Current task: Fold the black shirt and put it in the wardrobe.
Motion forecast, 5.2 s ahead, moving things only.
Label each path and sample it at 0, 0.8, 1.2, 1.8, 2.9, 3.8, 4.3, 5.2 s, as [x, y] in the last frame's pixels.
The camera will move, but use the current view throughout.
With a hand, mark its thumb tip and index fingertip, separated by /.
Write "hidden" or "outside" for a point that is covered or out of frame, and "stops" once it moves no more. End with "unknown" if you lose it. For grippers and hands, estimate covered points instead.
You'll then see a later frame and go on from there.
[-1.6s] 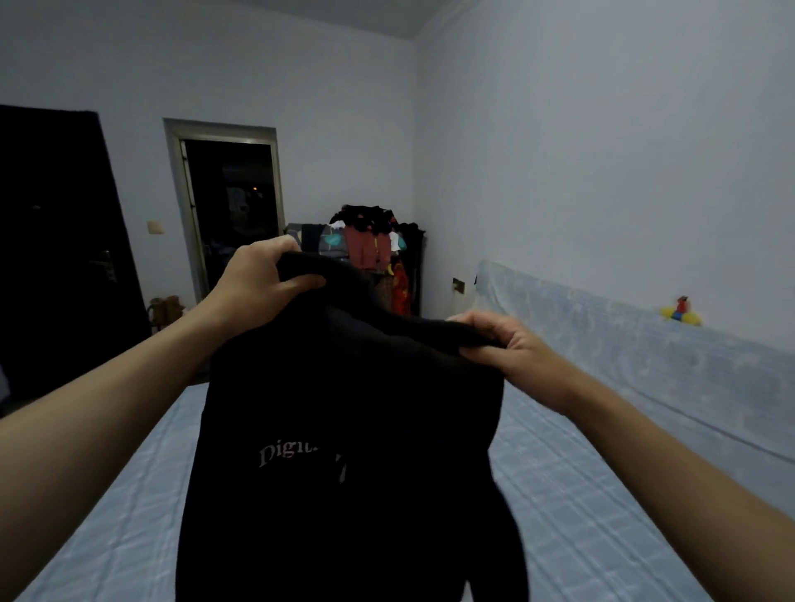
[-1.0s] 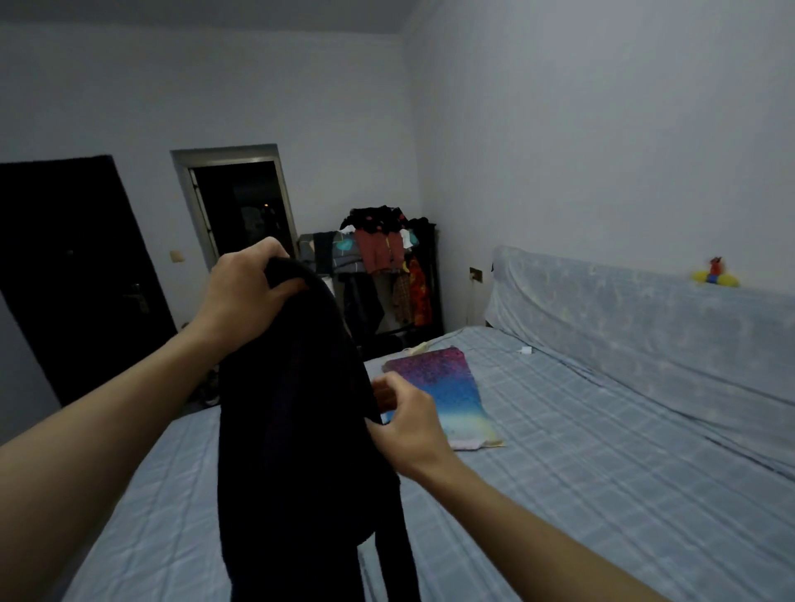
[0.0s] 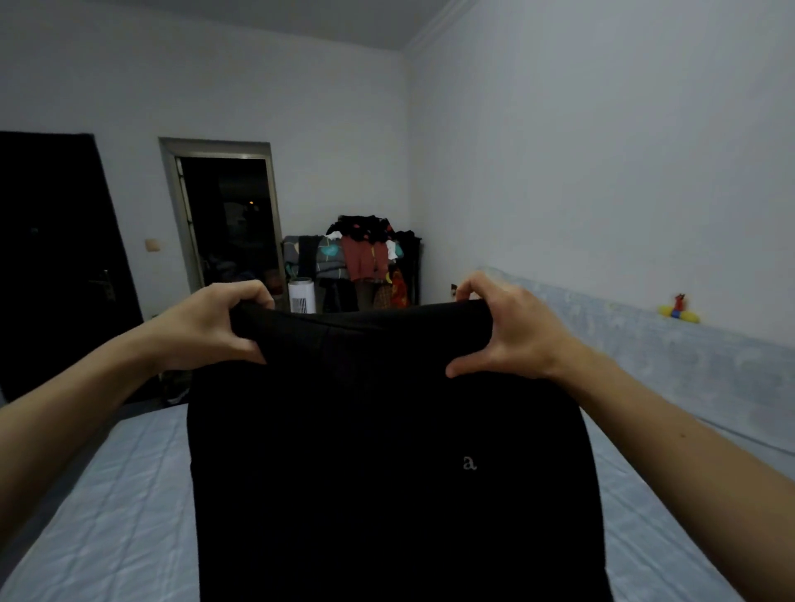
black long-sleeved shirt: [391, 459] [373, 434] [414, 459] [646, 464] [519, 414] [441, 475] [431, 492] [437, 497]
left hand: [279, 360]/[273, 321] [297, 293]/[287, 286] [341, 324]/[323, 303] [504, 326]/[508, 326] [438, 339]/[437, 338] [406, 444]/[397, 440] [428, 483]/[414, 470] [367, 518]/[357, 508]
right hand: [446, 370]/[462, 305] [496, 306]/[501, 307] [549, 302]/[551, 290] [722, 289]/[720, 280] [551, 324]/[553, 329] [454, 434]/[454, 428] [435, 483]/[435, 473] [491, 481]/[488, 472]

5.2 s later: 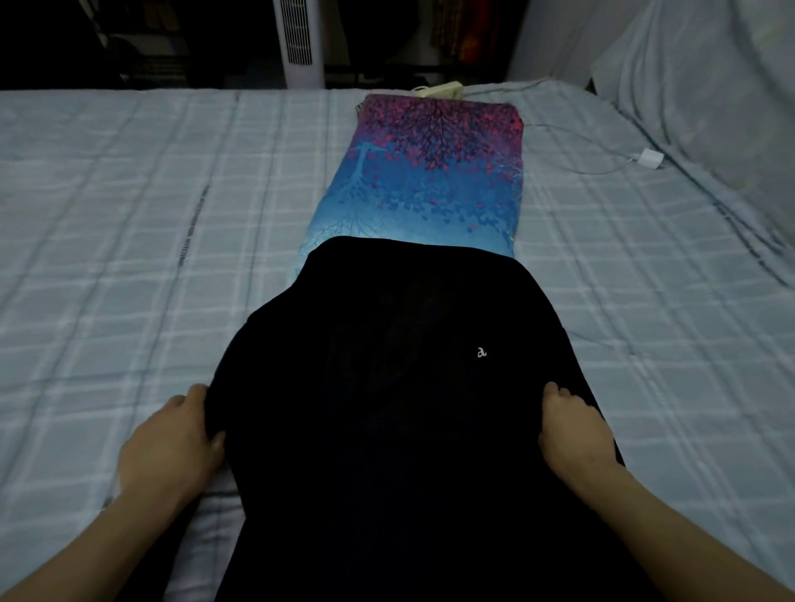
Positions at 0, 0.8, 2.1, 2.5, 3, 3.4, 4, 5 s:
black long-sleeved shirt: [404, 428] [415, 434] [416, 370] [437, 349] hidden hidden hidden hidden
left hand: [221, 435]/[203, 406] [359, 470]/[329, 425] [365, 262]/[355, 257] [336, 184]/[331, 184] unknown
right hand: [549, 425]/[549, 396] [502, 482]/[526, 402] [469, 288]/[485, 280] [522, 218]/[543, 222] unknown

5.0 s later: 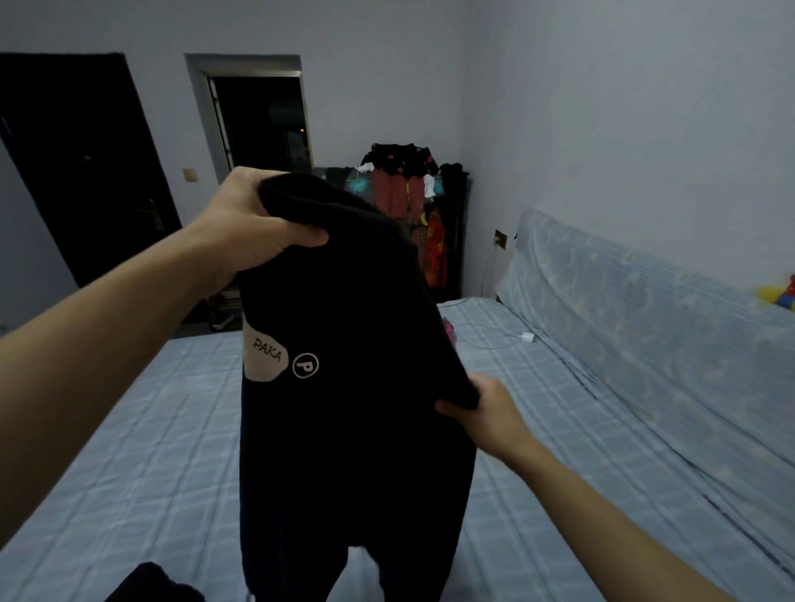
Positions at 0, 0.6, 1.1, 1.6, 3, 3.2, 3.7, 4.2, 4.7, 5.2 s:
black long-sleeved shirt: [350, 397] [402, 425] [383, 409] [391, 300] outside outside outside outside [411, 596] [434, 564]
left hand: [324, 238]/[332, 204] [306, 294]/[308, 260] [321, 306]/[324, 278] [338, 239]/[334, 219] outside outside outside outside [480, 541]/[472, 515] [489, 508]/[487, 504]
right hand: [436, 408]/[445, 398] [507, 401]/[502, 386] [481, 382]/[478, 376] [470, 290]/[466, 280] outside outside outside outside/[441, 581] [527, 547]/[533, 521] [511, 513]/[521, 484]

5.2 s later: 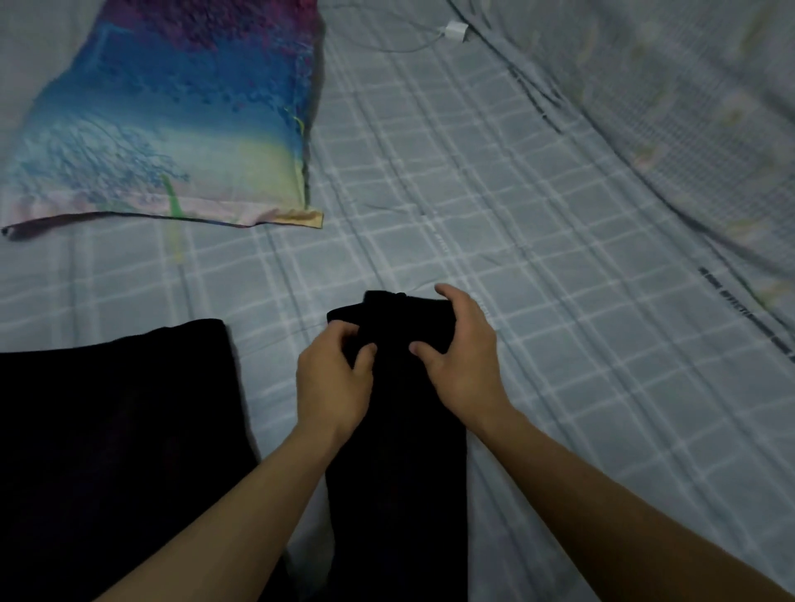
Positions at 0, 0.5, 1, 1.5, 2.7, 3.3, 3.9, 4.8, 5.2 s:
black long-sleeved shirt: [236, 484] [237, 474] [250, 502] [202, 588] outside outside outside outside hidden
left hand: [369, 342]/[365, 335] [371, 327]/[360, 307] [456, 402]/[438, 358] [478, 313]/[468, 319] outside/[67, 576] outside outside unknown
right hand: [414, 342]/[437, 287] [416, 330]/[432, 320] [464, 368]/[478, 372] [439, 347]/[445, 331] outside outside outside outside outside

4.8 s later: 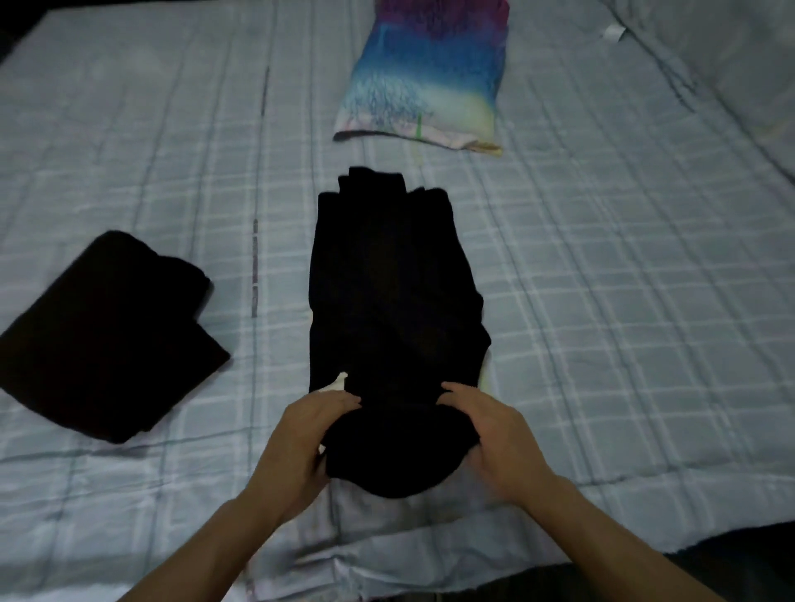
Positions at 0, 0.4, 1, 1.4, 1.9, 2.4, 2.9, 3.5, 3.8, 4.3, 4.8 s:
black long-sleeved shirt: [397, 335] [383, 220] [385, 198] [391, 217] stops
left hand: [348, 440]/[364, 404] [333, 211]/[342, 197] [341, 137]/[332, 131] [376, 206]/[368, 182] [372, 211]/[364, 188] [366, 218]/[347, 191] [385, 245]/[352, 190] [394, 243]/[359, 189] [393, 251]/[363, 192] [383, 248]/[376, 188] [383, 249]/[373, 188]
right hand: [459, 429]/[435, 396] [448, 216]/[436, 203] [394, 159]/[407, 130] [384, 202]/[396, 180] [401, 208]/[410, 186] [413, 219]/[423, 200] [396, 241]/[415, 200] [396, 241]/[411, 210] [394, 248]/[407, 211] [397, 248]/[400, 218] [406, 246]/[402, 220]

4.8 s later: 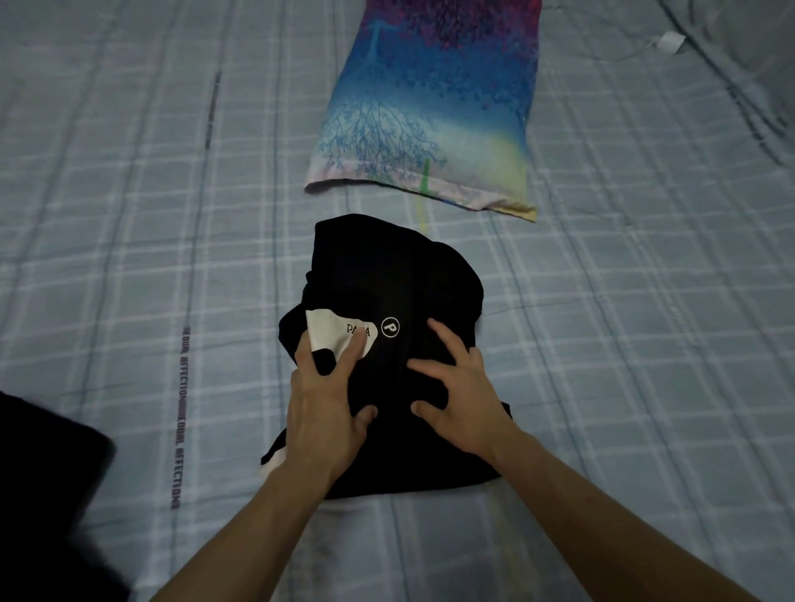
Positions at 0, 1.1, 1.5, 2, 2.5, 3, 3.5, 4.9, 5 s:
black long-sleeved shirt: [388, 360] hidden hidden hidden hidden hidden hidden outside outside

